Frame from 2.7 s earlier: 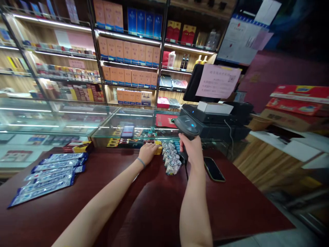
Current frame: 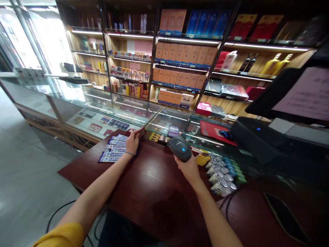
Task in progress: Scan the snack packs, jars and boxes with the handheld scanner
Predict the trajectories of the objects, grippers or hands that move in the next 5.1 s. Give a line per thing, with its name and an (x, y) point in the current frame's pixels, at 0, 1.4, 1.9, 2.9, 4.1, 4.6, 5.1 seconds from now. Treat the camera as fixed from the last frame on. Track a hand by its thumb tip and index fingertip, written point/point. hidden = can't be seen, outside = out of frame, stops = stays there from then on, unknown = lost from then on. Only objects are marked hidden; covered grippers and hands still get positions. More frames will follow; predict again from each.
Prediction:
black handheld barcode scanner: (180, 148) (193, 143) (248, 145) (282, 151) hidden (178, 147) (180, 147)
yellow and brown snack pack: (139, 131) (156, 135) (190, 140) (205, 155) hidden hidden hidden
yellow and brown snack pack: hidden hidden hidden hidden (139, 134) (140, 135) (145, 138)
left hand: (139, 135)/(139, 133) (154, 138)/(150, 135) (187, 143)/(189, 141) (202, 160)/(208, 155) (140, 140)/(141, 133) (141, 139)/(142, 137) (138, 137)/(139, 135)
right hand: (174, 156)/(176, 151) (188, 152)/(191, 144) (234, 149)/(237, 151) (262, 155)/(263, 162) unknown

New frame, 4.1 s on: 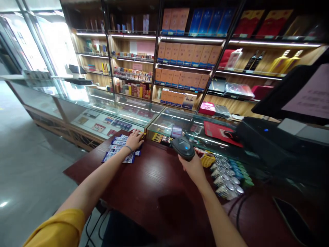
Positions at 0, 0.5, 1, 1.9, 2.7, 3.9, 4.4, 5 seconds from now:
black handheld barcode scanner: hidden (182, 148) (183, 148) (175, 152) (264, 150) (295, 155) (231, 145) (181, 149)
yellow and brown snack pack: (142, 134) (143, 136) (148, 138) (149, 140) (203, 143) (213, 155) hidden hidden
left hand: (143, 140)/(144, 133) (144, 140)/(145, 137) (141, 138)/(142, 135) (147, 142)/(143, 139) (200, 148)/(203, 144) (213, 163)/(217, 156) (168, 144)/(167, 135) (145, 142)/(143, 134)

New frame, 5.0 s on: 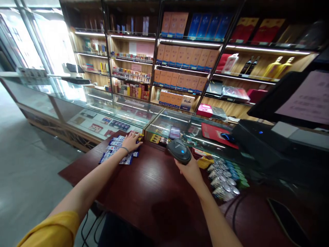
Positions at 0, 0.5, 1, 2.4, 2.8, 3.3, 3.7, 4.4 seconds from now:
black handheld barcode scanner: (179, 151) (179, 151) (181, 151) (215, 147) (257, 151) (310, 168) (291, 162) (262, 153)
yellow and brown snack pack: (139, 137) (141, 137) (147, 139) (165, 135) (197, 140) (210, 157) (211, 158) hidden
left hand: (143, 143)/(141, 135) (143, 141)/(142, 138) (139, 138)/(139, 136) (164, 137)/(161, 134) (194, 145)/(195, 140) (207, 159)/(215, 158) (208, 161)/(216, 160) (189, 150)/(192, 142)
right hand: (175, 160)/(178, 149) (175, 160)/(178, 149) (176, 160)/(179, 151) (208, 154)/(210, 149) (243, 157)/(246, 160) (288, 171)/(288, 178) unknown

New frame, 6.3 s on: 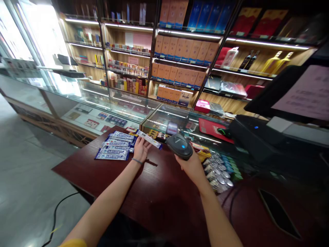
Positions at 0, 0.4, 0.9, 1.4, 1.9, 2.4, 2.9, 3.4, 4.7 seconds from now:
black handheld barcode scanner: hidden (168, 151) (204, 142) (250, 145) (272, 149) (268, 148) (220, 141) (168, 150) (177, 146)
long blue and white snack pack: (149, 139) (150, 139) (166, 145) (184, 164) (190, 161) stops
long blue and white snack pack: hidden hidden hidden hidden hidden hidden hidden (112, 154) (148, 145)
left hand: (144, 136)/(144, 135) (150, 140)/(149, 136) (163, 149)/(165, 147) (185, 168)/(187, 169) (198, 172)/(197, 164) (197, 172)/(197, 164) (159, 152)/(162, 148) (123, 152)/(124, 147) (145, 134)/(149, 135)

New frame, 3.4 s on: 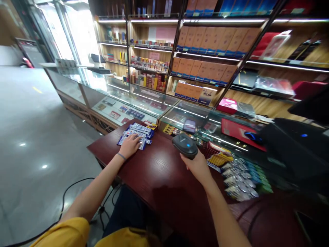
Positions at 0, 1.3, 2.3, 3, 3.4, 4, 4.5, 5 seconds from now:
black handheld barcode scanner: (185, 145) (195, 143) (186, 148) (235, 143) (278, 151) (283, 150) (244, 144) (191, 145)
long blue and white snack pack: (132, 143) (164, 138) (170, 140) (203, 159) (207, 168) (210, 166) stops
left hand: (141, 143)/(142, 138) (163, 128)/(166, 130) (174, 142)/(173, 133) (187, 159)/(197, 158) (203, 170)/(210, 172) (205, 168)/(213, 170) (190, 161)/(195, 153) (142, 148)/(146, 142)
right hand: (181, 154)/(183, 144) (190, 151)/(192, 143) (186, 158)/(186, 149) (228, 152)/(228, 145) (260, 158)/(266, 159) (265, 158)/(268, 160) (233, 151)/(236, 151) (187, 155)/(189, 143)

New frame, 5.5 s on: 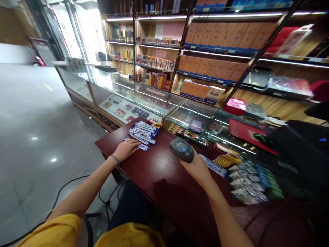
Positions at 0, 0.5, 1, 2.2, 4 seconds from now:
black handheld barcode scanner: (181, 150) (192, 146) (200, 143) (258, 147) (217, 142)
long blue and white snack pack: (138, 145) (157, 140) (179, 137) (216, 163) (209, 164)
left hand: (139, 148)/(142, 144) (153, 141)/(154, 140) (179, 137)/(176, 136) (197, 158)/(202, 158) (165, 144)/(168, 138)
right hand: (181, 159)/(181, 149) (189, 156)/(191, 144) (196, 152)/(199, 142) (246, 154)/(249, 150) (210, 150)/(211, 143)

